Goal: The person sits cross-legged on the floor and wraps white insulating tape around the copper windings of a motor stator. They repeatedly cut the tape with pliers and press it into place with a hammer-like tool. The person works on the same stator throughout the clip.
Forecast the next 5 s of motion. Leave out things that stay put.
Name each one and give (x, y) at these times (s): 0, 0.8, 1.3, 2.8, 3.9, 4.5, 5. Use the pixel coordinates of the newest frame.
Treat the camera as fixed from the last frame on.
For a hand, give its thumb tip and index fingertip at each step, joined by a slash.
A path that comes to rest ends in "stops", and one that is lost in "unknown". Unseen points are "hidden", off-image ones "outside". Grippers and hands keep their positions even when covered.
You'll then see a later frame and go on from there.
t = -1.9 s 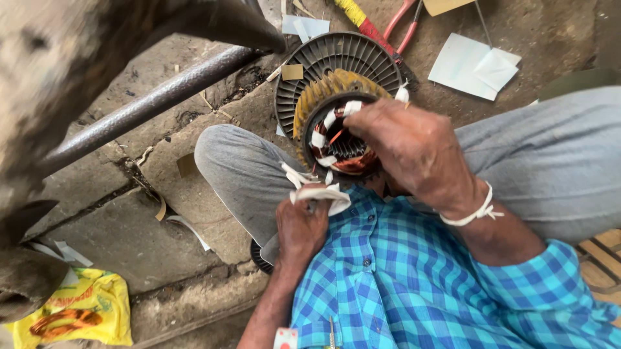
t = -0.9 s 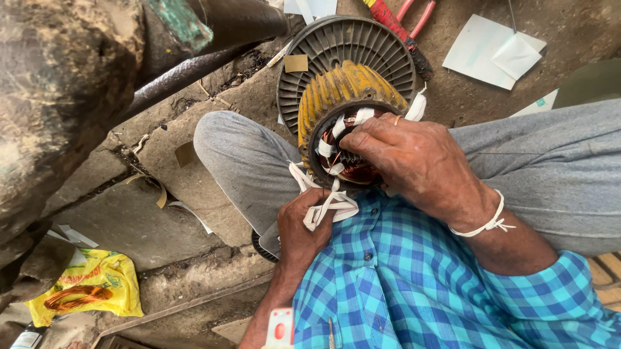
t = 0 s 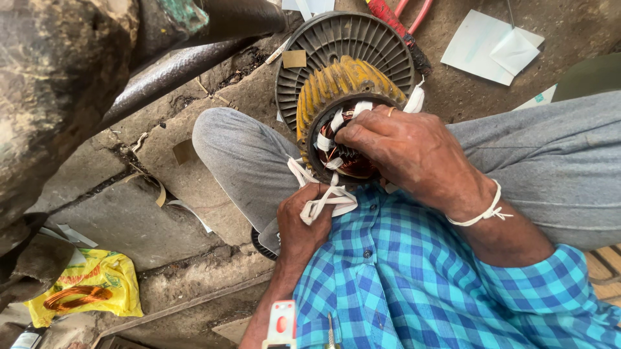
motor stator with copper windings: (347, 121) (349, 127) (349, 130) (364, 96) (362, 99) (360, 93) (320, 169)
long white cloth tape strip: (325, 199) (331, 199) (333, 202) (391, 148) (394, 143) (396, 127) (376, 168)
left hand: (334, 198)/(333, 191) (338, 192)/(333, 190) (340, 188)/(336, 189) (366, 136)/(383, 105) (377, 147)/(389, 119) (395, 133)/(385, 109) (371, 158)/(368, 142)
right hand: (363, 150)/(343, 131) (359, 155)/(341, 138) (358, 158)/(341, 140) (390, 74)/(394, 63) (389, 81)/(384, 66) (382, 84)/(385, 67) (397, 165)/(380, 160)

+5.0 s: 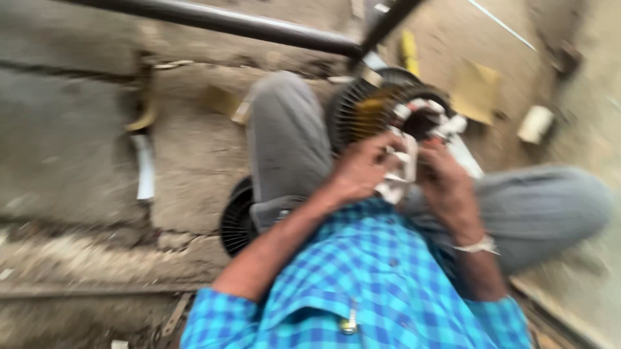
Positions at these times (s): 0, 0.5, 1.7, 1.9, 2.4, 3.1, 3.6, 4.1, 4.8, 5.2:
motor stator with copper windings: (408, 116) (418, 112) (418, 112) (418, 112) (418, 112) (432, 113) (424, 117) stops
long white cloth tape strip: (400, 170) (391, 169) (487, 208) (498, 222) (496, 224) (489, 225) (484, 222) stops
left hand: (399, 162)/(400, 151) (387, 162)/(390, 154) (390, 168)/(378, 177) (435, 145)/(416, 153) (458, 146)/(433, 150) (407, 136)/(419, 132) (396, 151)/(394, 141) (393, 155)/(392, 143) (382, 155)/(377, 145) (394, 150)/(384, 144)
right hand: (420, 171)/(416, 157) (400, 169)/(398, 161) outside (434, 178)/(439, 158) (406, 167)/(411, 152) (410, 164)/(414, 163) (404, 157)/(410, 162) (399, 159)/(405, 164) (415, 147)/(419, 153) (418, 140)/(418, 145)

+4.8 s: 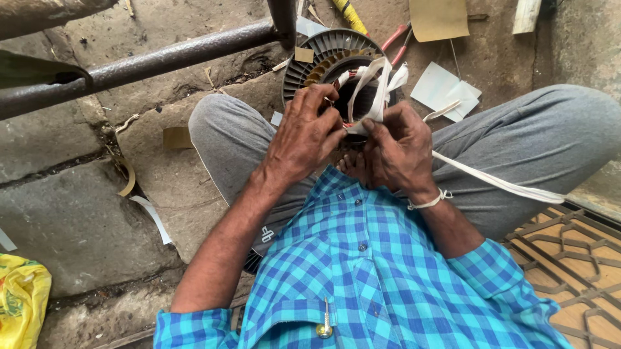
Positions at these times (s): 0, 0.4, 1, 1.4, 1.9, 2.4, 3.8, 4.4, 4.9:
long white cloth tape strip: (466, 170) (466, 170) (480, 188) (483, 195) (489, 195) (477, 191) (443, 181) (466, 189) (471, 195)
left hand: (343, 135)/(335, 127) (353, 126)/(343, 121) (352, 122)/(347, 123) (353, 121)/(336, 97) (352, 120)/(327, 85) (365, 134)/(348, 95) (313, 132)/(318, 117) (334, 153)/(288, 88) (331, 156)/(306, 71)
right hand: (367, 119)/(375, 122) (368, 110)/(372, 113) (429, 162)/(421, 161) (402, 171)/(412, 159) (427, 137)/(419, 159) (409, 149)/(408, 167) (348, 22)/(345, 25) (364, 33)/(355, 46) (398, 55)/(384, 66)

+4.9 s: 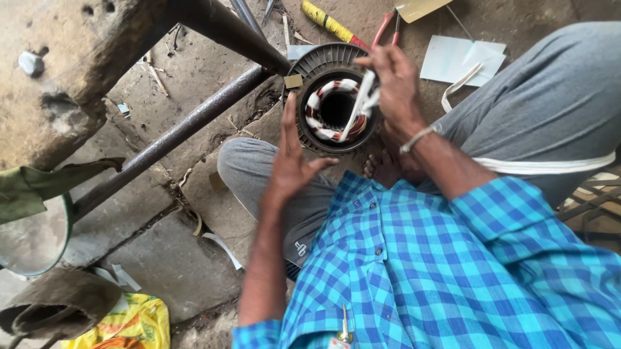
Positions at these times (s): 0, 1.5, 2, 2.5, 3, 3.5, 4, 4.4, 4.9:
long white cloth tape strip: (505, 167) (433, 167) (433, 168) (430, 166) (442, 163) (444, 162) (452, 163) (452, 164) (455, 172)
left hand: (342, 163)/(292, 97) (346, 173)/(339, 163) (342, 180)/(337, 175) (342, 179)/(341, 169) (341, 176)/(335, 173) (345, 172)/(338, 166) (352, 159)/(347, 146) (336, 160)/(334, 150) (354, 179)/(354, 177)
right hand: (378, 50)/(370, 64) (362, 233)/(367, 216) (364, 232)/(365, 215) (367, 241)/(362, 218) (348, 171)/(346, 154) (343, 172)/(344, 158) (362, 169)/(361, 158) (353, 176)/(354, 168) (516, 169)/(489, 132)

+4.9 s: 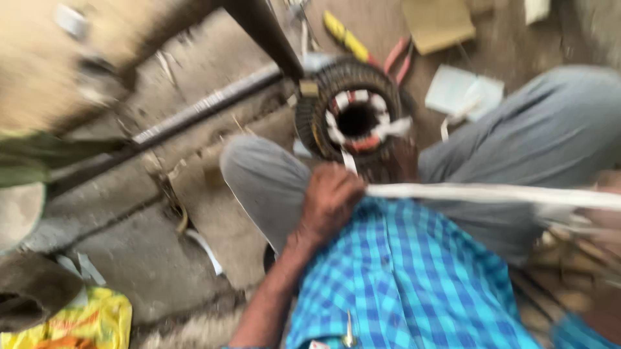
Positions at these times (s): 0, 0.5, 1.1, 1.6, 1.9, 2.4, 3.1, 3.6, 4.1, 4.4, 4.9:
long white cloth tape strip: (466, 193) (394, 199) (388, 184) (368, 187) (422, 193) (404, 178) (407, 172) (447, 187) (404, 170) (530, 214) (483, 203)
hammer with red and yellow handle: (351, 44) (351, 44) (351, 44) (351, 44) (351, 44) (351, 44) outside (463, 108) (459, 180) (443, 194) (435, 179)
left hand: (360, 191)/(360, 188) (371, 189)/(367, 192) (367, 178)/(363, 150) (349, 171)/(352, 161) (344, 172)/(343, 163) (344, 160)/(335, 162) (353, 161)/(346, 161) (361, 153)/(352, 154) (359, 153)/(349, 156) (354, 157)/(348, 158) (359, 153)/(353, 156)
right hand: (533, 194)/(511, 157) (386, 176)/(373, 153) (373, 174)/(363, 159) (385, 204)/(370, 189) (433, 124)/(429, 113) (380, 33)/(389, 28) (398, 28)/(404, 27) (474, 136)/(489, 97) (418, 182)/(412, 147) (393, 192)/(389, 167) (408, 182)/(408, 154)

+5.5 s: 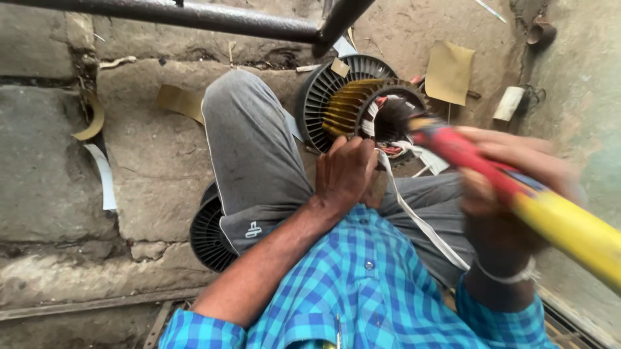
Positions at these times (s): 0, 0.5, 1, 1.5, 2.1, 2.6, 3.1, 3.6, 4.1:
long white cloth tape strip: (412, 218) (416, 219) (457, 257) (467, 259) (479, 261) (414, 210) (407, 207) (400, 198) (420, 222)
hammer with red and yellow handle: (514, 194) (515, 186) (407, 233) (472, 223) (452, 229) (521, 227) (473, 216) (454, 228) (518, 204)
left hand: (376, 155)/(367, 155) (377, 154)/(367, 155) (368, 151)/(362, 153) (361, 156)/(356, 156) (358, 158)/(352, 155) (370, 156)/(340, 104) (377, 154)/(354, 99) (379, 152)/(353, 99) (371, 155)/(349, 101)
right hand: (462, 170)/(485, 151) (469, 158)/(475, 131) (387, 189)/(405, 176) (417, 196)/(426, 176) (411, 202)/(428, 182) (458, 201)/(486, 182) (428, 188)/(443, 174) (413, 194)/(434, 181) (462, 176)/(481, 162)

